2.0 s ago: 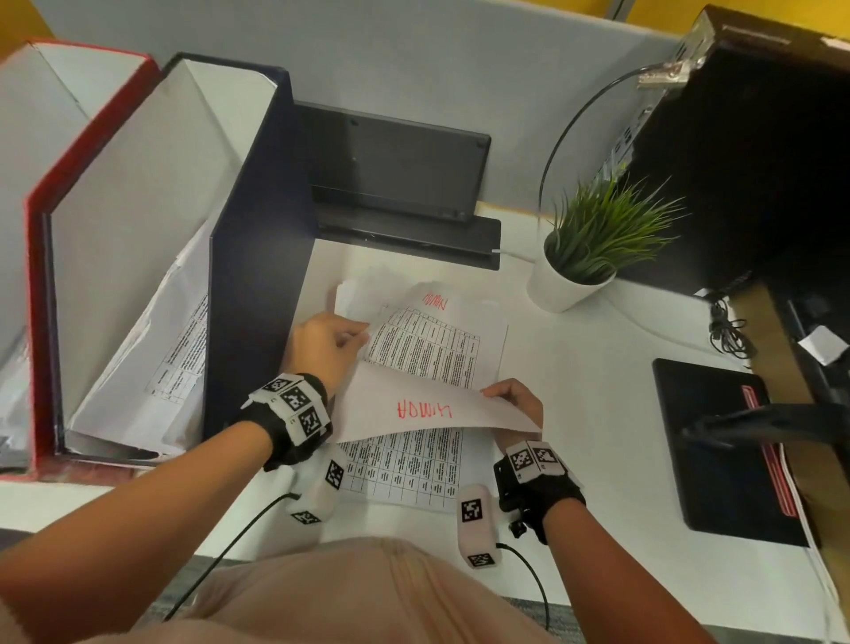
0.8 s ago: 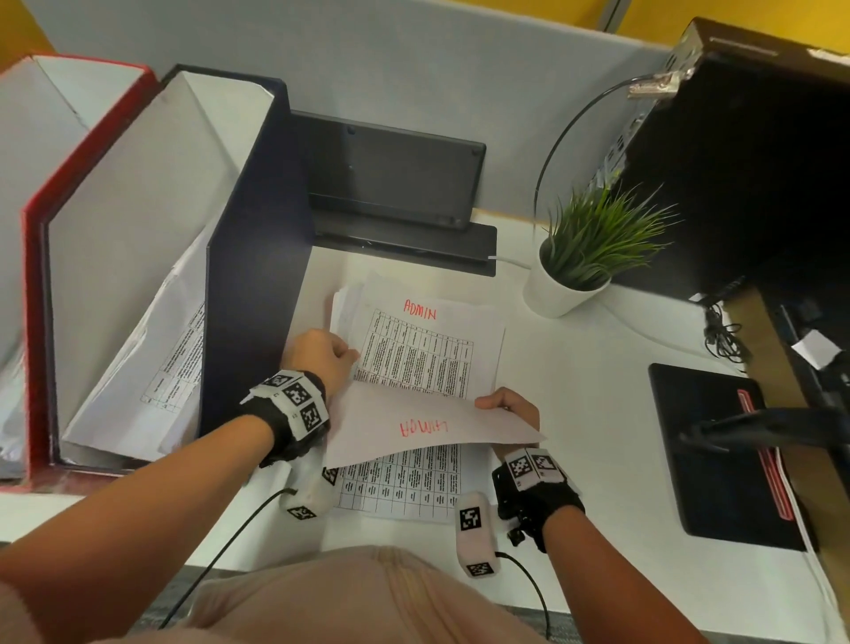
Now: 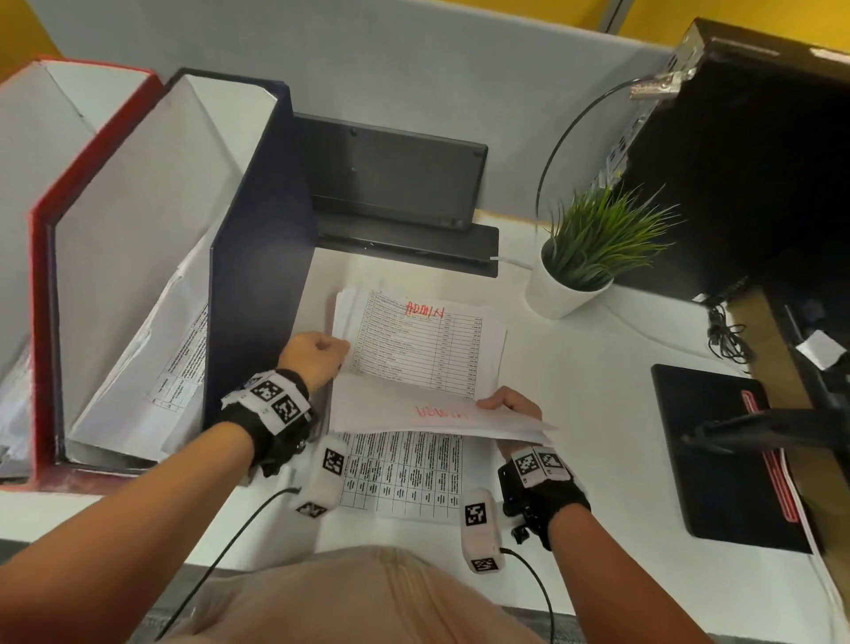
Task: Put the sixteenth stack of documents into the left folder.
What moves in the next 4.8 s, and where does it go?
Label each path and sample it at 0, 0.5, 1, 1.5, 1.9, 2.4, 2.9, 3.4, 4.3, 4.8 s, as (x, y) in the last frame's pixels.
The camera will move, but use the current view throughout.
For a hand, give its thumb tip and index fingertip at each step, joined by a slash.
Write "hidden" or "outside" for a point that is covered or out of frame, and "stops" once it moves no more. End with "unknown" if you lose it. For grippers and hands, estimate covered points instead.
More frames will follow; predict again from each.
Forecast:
paper stack marked ADMIN: (417, 432) (418, 435) (413, 432) (415, 421) (432, 308) (426, 332) (414, 222) (80, 218) (194, 324) (178, 364)
left hand: (344, 342)/(344, 352) (353, 351)/(354, 364) (340, 368)/(345, 372) (327, 302)/(379, 342) (372, 300)/(368, 266) (379, 332)/(374, 311) (326, 259)/(312, 286) (26, 229)/outside (172, 302)/(159, 289) (358, 294)/(367, 286)
right hand: (484, 408)/(490, 396) (483, 411)/(489, 410) (465, 406)/(487, 380) (465, 387)/(475, 392) (498, 309)/(517, 283) (459, 347)/(474, 329) (482, 298)/(486, 276) (457, 402)/(484, 379) (455, 430)/(496, 389) (456, 424)/(493, 386)

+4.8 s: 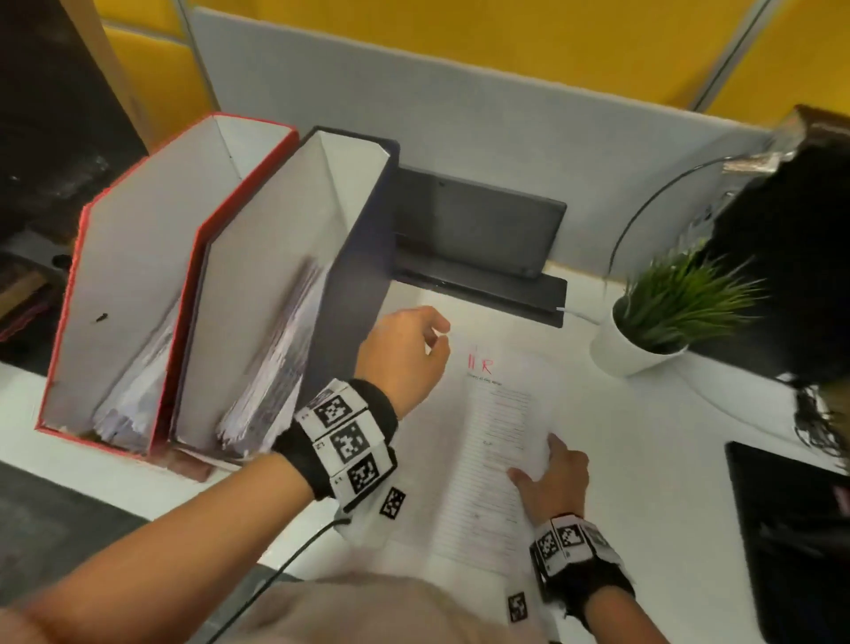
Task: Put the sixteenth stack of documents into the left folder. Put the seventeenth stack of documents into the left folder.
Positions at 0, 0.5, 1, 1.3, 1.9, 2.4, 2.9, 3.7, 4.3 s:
paper stack marked HR: (465, 458) (465, 458) (494, 459) (490, 478) (493, 473) (495, 465) (488, 474) (500, 466) (497, 480)
left hand: (442, 330)/(449, 323) (433, 391)/(418, 404) (434, 388)/(447, 391) (400, 377)/(418, 377) (417, 381)/(417, 386) (399, 398)/(411, 398) (433, 394)/(406, 391) (411, 398)/(423, 401) (426, 397)/(410, 398)
right hand: (510, 470)/(551, 437) (516, 473)/(544, 425) (510, 457)/(572, 422) (535, 471)/(536, 461) (531, 465)/(540, 463) (527, 451)/(548, 436) (540, 458)/(557, 446) (527, 456)/(558, 434) (548, 472)/(567, 479)

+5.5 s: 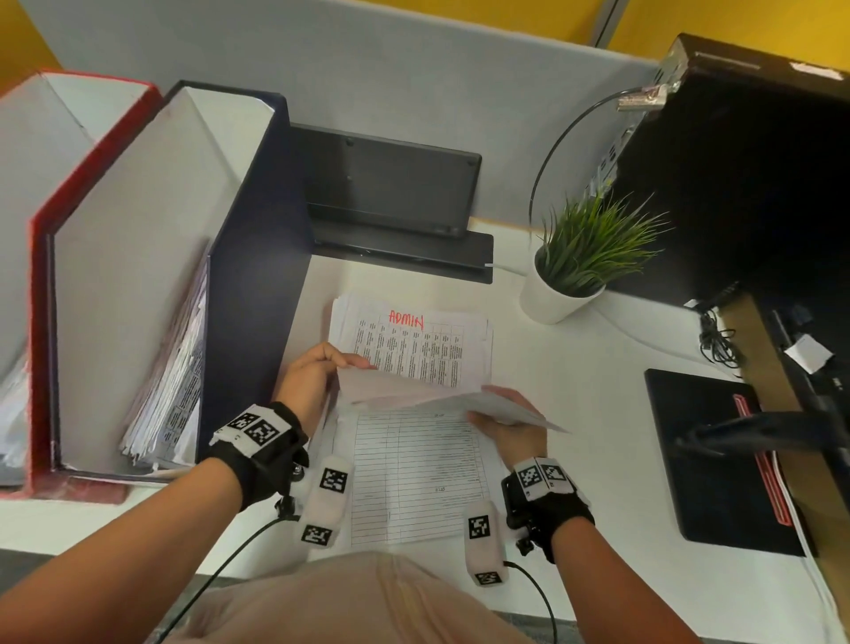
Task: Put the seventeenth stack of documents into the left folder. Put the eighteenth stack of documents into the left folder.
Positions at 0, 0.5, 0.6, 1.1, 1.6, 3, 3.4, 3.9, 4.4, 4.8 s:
paper stack marked HR: (418, 445) (419, 445) (418, 424) (433, 308) (436, 333) (37, 297) (19, 296) outside stops
paper stack marked ADMIN: (414, 345) (414, 345) (414, 345) (414, 345) (414, 345) (414, 345) (414, 345) (414, 345) (414, 345) (408, 413)
left hand: (339, 372)/(347, 366) (338, 324)/(364, 349) (332, 309)/(367, 331) (369, 323)/(363, 295) (384, 352)/(372, 330) outside outside (353, 288)/(362, 275) (362, 368)/(338, 380) (350, 354)/(343, 379)
right hand: (468, 414)/(484, 391) (479, 417)/(481, 413) (467, 399)/(480, 401) (496, 316)/(517, 291) (451, 366)/(466, 349) (447, 440)/(489, 397) (449, 433)/(489, 385) (451, 427)/(488, 384) (451, 430)/(487, 386) (456, 431)/(465, 374)

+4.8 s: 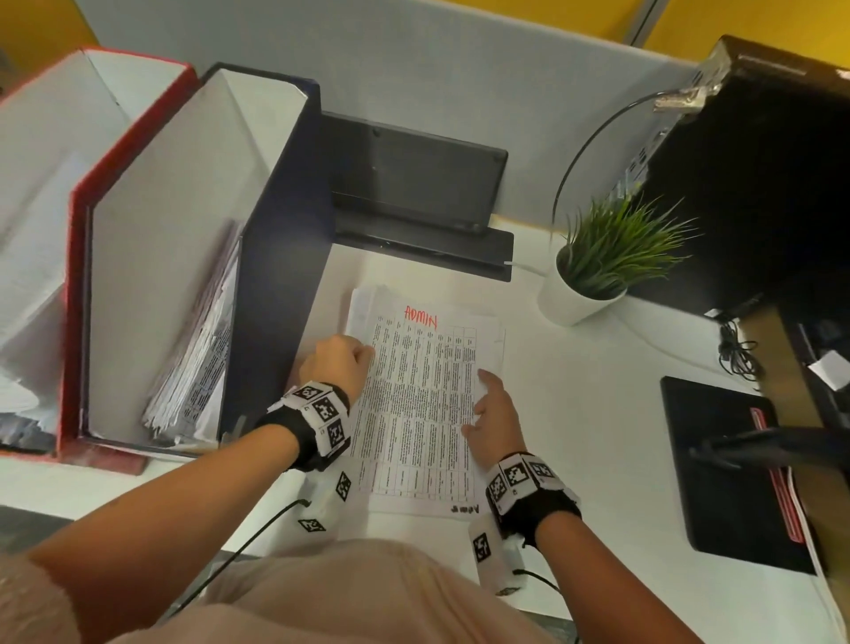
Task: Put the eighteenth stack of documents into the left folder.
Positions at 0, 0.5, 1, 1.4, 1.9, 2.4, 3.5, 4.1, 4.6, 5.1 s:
paper stack marked ADMIN: (422, 405) (423, 426) (429, 429) (432, 406) (432, 427) (433, 428) (432, 432) (429, 425) (431, 408) (460, 283)
left hand: (368, 343)/(359, 367) (364, 360)/(381, 362) (378, 360)/(354, 365) (375, 344)/(387, 331) (351, 342)/(358, 349) (372, 347)/(363, 360) (389, 352)/(366, 346) (366, 368)/(378, 366) (355, 299)/(385, 332) (403, 284)/(406, 259)
right hand: (467, 426)/(479, 370) (482, 410)/(486, 388) (488, 422)/(487, 416) (477, 406)/(499, 400) (489, 420)/(492, 416) (493, 419)/(490, 413) (488, 413)/(495, 413) (486, 406)/(508, 378) (479, 377)/(502, 379) (501, 302)/(527, 290)

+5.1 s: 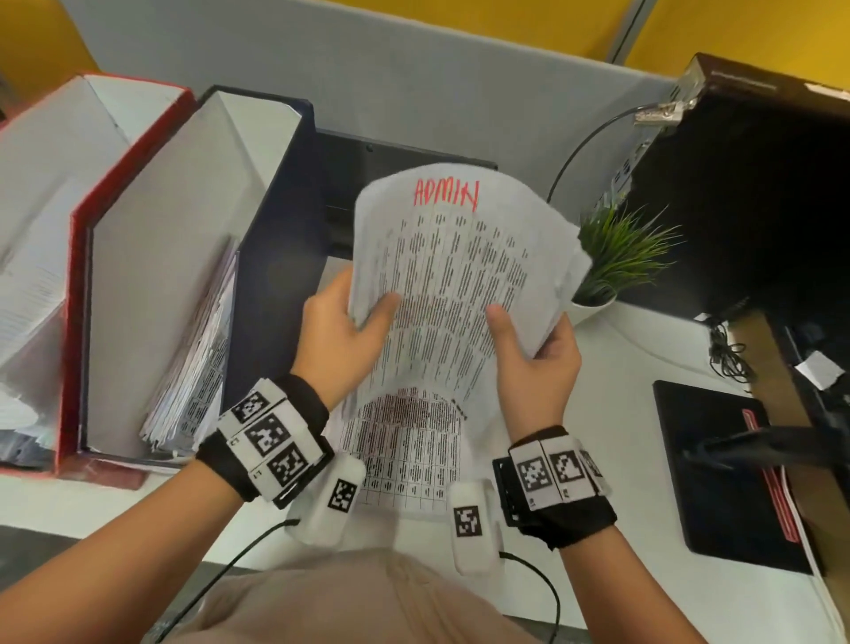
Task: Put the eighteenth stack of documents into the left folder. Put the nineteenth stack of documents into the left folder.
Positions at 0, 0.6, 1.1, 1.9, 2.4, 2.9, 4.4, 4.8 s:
paper stack marked ADMIN: (449, 292) (417, 307) (233, 160) (222, 303) (213, 325) (202, 357) stops
paper stack marked HR: (409, 454) (409, 454) (409, 454) (409, 454) (409, 454) (409, 454) (421, 431) (420, 437)
left hand: (396, 294)/(398, 270) (390, 338)/(377, 313) (216, 188)/(196, 155) (193, 299)/(200, 281) (229, 284)/(202, 261) (371, 300)/(373, 294) (356, 338)/(359, 359) (361, 360)/(350, 372)
right hand: (492, 310)/(516, 298) (458, 343)/(474, 319) (443, 336)/(458, 311) (450, 430)/(492, 394) (452, 434)/(489, 395) (452, 428)/(488, 391) (488, 426)/(492, 424) (490, 428)/(491, 429)

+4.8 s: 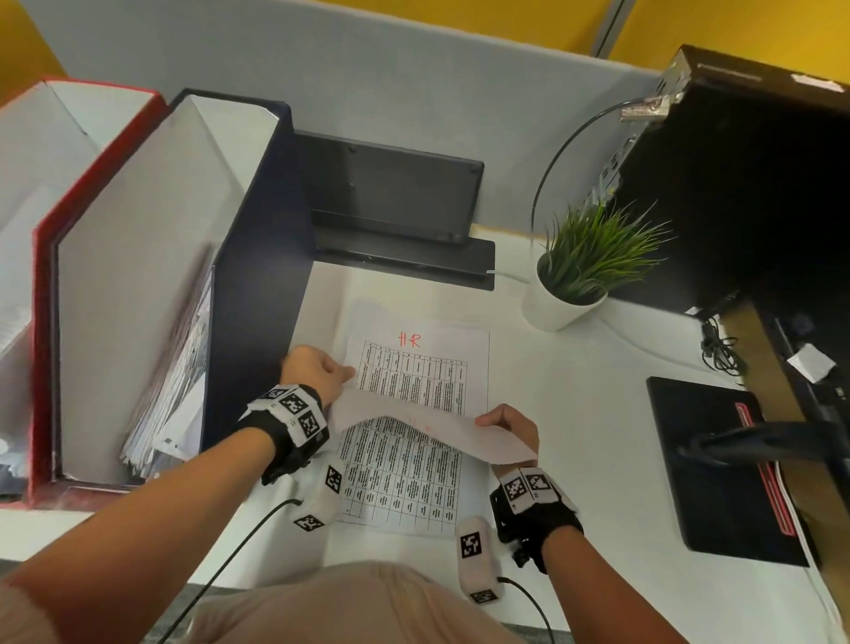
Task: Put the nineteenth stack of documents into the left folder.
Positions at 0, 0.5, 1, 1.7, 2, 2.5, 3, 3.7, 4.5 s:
paper stack marked HR: (412, 449) (412, 439) (418, 454) (413, 436) (415, 446) (414, 452) (410, 437) (436, 352) (421, 335)
left hand: (350, 368)/(340, 381) (346, 373)/(359, 372) (363, 374)/(342, 374) (346, 372)/(362, 374) (335, 385)/(347, 386) (358, 370)/(341, 380) (334, 365)/(352, 368) (380, 346)/(379, 318) (380, 355)/(373, 338)
right hand: (485, 432)/(485, 434) (463, 419)/(496, 396) (478, 435)/(475, 431) (460, 422)/(485, 406) (462, 423)/(479, 409) (475, 432)/(481, 424) (485, 433)/(492, 430) (493, 347)/(504, 326) (458, 358)/(469, 343)

